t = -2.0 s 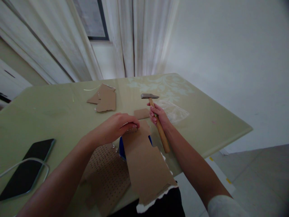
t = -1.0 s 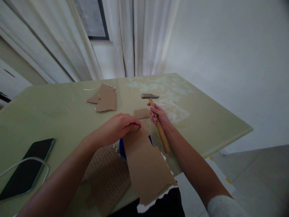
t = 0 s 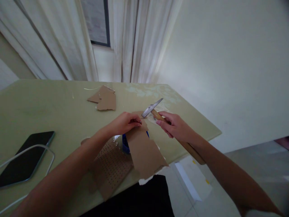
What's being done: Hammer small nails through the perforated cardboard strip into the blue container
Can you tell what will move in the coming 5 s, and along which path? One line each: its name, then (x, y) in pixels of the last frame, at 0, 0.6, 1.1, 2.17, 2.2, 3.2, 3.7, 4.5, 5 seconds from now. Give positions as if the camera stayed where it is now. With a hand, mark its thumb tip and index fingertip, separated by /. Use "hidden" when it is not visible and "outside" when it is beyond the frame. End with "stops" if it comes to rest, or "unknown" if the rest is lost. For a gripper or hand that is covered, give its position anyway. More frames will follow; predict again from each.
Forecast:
wooden-handled hammer: (166, 124) (165, 124) (165, 128) (165, 127) (165, 127) (160, 126) (158, 99) (160, 105) (148, 116)
small metal nail: hidden hidden hidden hidden hidden hidden hidden (136, 112) (139, 120)
left hand: (140, 124)/(140, 126) (140, 125)/(140, 126) (138, 125)/(140, 127) (142, 134)/(143, 122) (142, 133)/(142, 122) (142, 133)/(137, 125) (113, 121)/(111, 122) (135, 111)/(134, 110) (140, 118)/(139, 117)
right hand: (156, 122)/(157, 122) (152, 125)/(155, 126) (152, 126)/(153, 126) (153, 125)/(153, 122) (153, 124)/(153, 121) (149, 122)/(149, 119) (156, 96)/(156, 94) (159, 100)/(157, 97) (144, 106)/(139, 106)

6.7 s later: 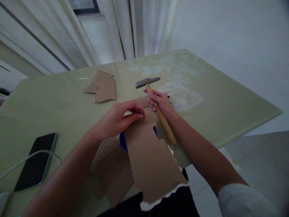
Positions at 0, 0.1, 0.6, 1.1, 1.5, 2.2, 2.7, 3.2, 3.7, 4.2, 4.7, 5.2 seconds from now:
wooden-handled hammer: (155, 104) (155, 104) (156, 104) (155, 104) (155, 104) (155, 104) (156, 104) (156, 104) (155, 104) (155, 105) (159, 100) (189, 134)
right hand: (146, 92)/(143, 91) (146, 92)/(143, 91) (146, 92)/(143, 91) (147, 92)/(143, 91) (146, 93)/(143, 91) (147, 93)/(143, 91) (147, 93)/(143, 91) (146, 93)/(143, 91) (146, 93)/(143, 91) (146, 93)/(143, 91) (150, 89)/(148, 87) (166, 126)/(170, 127)

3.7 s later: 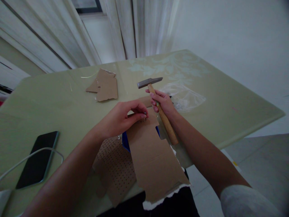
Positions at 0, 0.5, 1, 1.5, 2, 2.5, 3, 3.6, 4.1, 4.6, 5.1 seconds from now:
wooden-handled hammer: (158, 104) (158, 105) (162, 100) (194, 135) (196, 137) (193, 134) (188, 138) (187, 139) (187, 136) (185, 139) (191, 145)
left hand: (145, 116)/(146, 117) (145, 115)/(147, 117) (147, 117)/(146, 117) (146, 118)/(147, 118) (144, 118)/(148, 117) (144, 118)/(147, 117) (145, 119)/(147, 118) (144, 119)/(147, 118) (143, 121)/(147, 119) (149, 131)/(151, 116) (149, 131)/(150, 116)
right hand: (149, 93)/(145, 91) (149, 93)/(145, 91) (153, 89)/(150, 87) (170, 126)/(174, 127) (165, 127)/(165, 122) (163, 125)/(164, 117) (161, 128)/(162, 122) (162, 128)/(164, 124) (162, 128)/(164, 125) (161, 128)/(164, 125) (168, 132)/(169, 120)

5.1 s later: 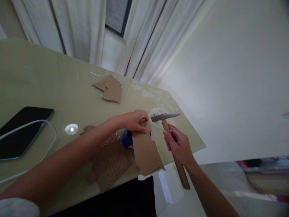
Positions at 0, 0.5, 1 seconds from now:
wooden-handled hammer: (172, 141) (166, 140) (165, 140)
right hand: (163, 131)/(161, 128) (158, 130)/(155, 129) (154, 131)/(152, 130)

